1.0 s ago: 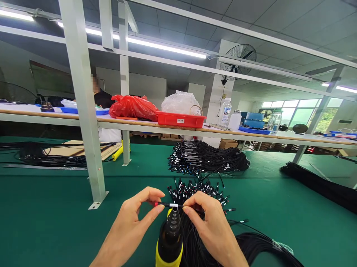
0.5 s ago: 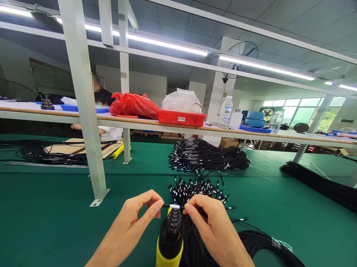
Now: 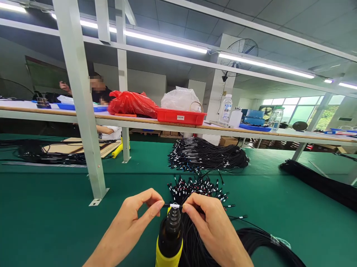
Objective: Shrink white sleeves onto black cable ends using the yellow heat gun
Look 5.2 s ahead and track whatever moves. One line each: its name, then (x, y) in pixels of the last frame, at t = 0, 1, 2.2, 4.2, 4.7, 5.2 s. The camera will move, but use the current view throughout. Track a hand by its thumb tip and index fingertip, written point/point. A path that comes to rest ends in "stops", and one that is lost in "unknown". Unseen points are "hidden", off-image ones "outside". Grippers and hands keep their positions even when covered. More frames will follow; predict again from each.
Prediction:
black cable with white sleeve: (175, 205) (175, 206) (176, 202) (219, 217) hidden hidden
left hand: (164, 198)/(161, 213) (164, 194)/(154, 216) (164, 199)/(160, 191) unknown
right hand: (186, 203)/(187, 221) (186, 200)/(188, 221) (187, 205)/(187, 212) (223, 218)/(219, 209) unknown

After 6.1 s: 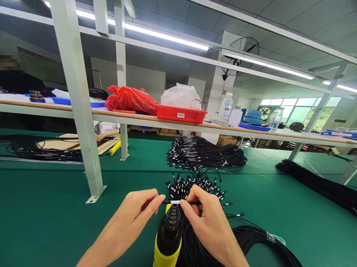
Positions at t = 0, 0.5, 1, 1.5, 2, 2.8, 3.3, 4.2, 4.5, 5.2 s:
left hand: (165, 194)/(149, 216) (167, 196)/(155, 213) (164, 195)/(155, 215) (165, 196)/(157, 211) (163, 194)/(155, 213) (164, 198)/(164, 202) (166, 200)/(167, 203) (161, 198)/(148, 218) (162, 196)/(150, 218) (163, 199)/(153, 219)
right hand: (184, 200)/(191, 211) (184, 202)/(190, 210) (188, 200)/(185, 212) (188, 201)/(184, 209) (188, 201)/(185, 213) (187, 203)/(183, 212) (188, 201)/(184, 207) (185, 200)/(186, 218) (186, 198)/(190, 219) (188, 200)/(186, 217)

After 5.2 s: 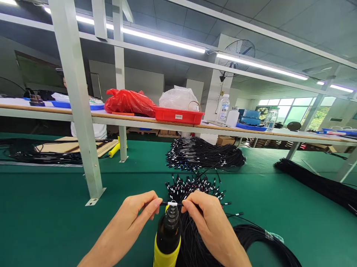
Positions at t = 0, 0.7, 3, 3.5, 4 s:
left hand: (162, 198)/(152, 218) (162, 198)/(157, 211) unknown

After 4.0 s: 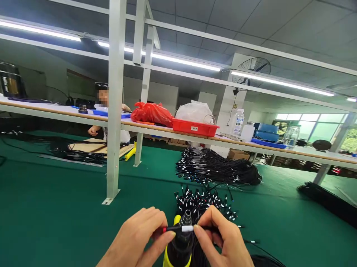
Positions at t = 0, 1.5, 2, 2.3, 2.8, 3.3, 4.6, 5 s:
black cable with white sleeve: (187, 228) (191, 210) (191, 210) (190, 210) (190, 208) (190, 207) (187, 211) (187, 213)
left hand: (173, 230)/(163, 244) (183, 204)/(171, 222) (185, 203)/(175, 217) (183, 204)/(176, 213) (181, 200)/(170, 218) (181, 204)/(176, 213) (176, 203)/(168, 220) (174, 205)/(168, 230)
right hand: (195, 225)/(200, 237) (200, 211)/(204, 219) (199, 210)/(203, 217) (200, 209)/(198, 218) (201, 210)/(199, 217) (201, 211)/(197, 214) (197, 210)/(197, 226) (197, 215)/(199, 229)

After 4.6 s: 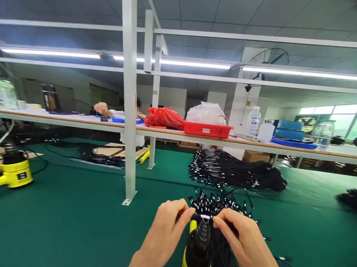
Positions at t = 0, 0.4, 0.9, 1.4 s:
left hand: (193, 208)/(186, 225) (192, 210)/(187, 235) (198, 212)/(192, 225) (196, 208)/(185, 228)

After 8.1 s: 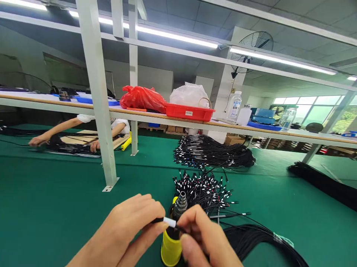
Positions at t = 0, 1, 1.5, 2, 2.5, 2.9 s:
black cable with white sleeve: (170, 222) (184, 192) stops
left hand: (156, 234)/(159, 215) (175, 186)/(164, 204) (177, 185)/(168, 199) (175, 185)/(168, 199) (177, 185)/(170, 197) (174, 183)/(165, 200)
right hand: (174, 236)/(171, 235) (191, 190)/(195, 200) (192, 191)/(194, 198) (194, 192)/(192, 201) stops

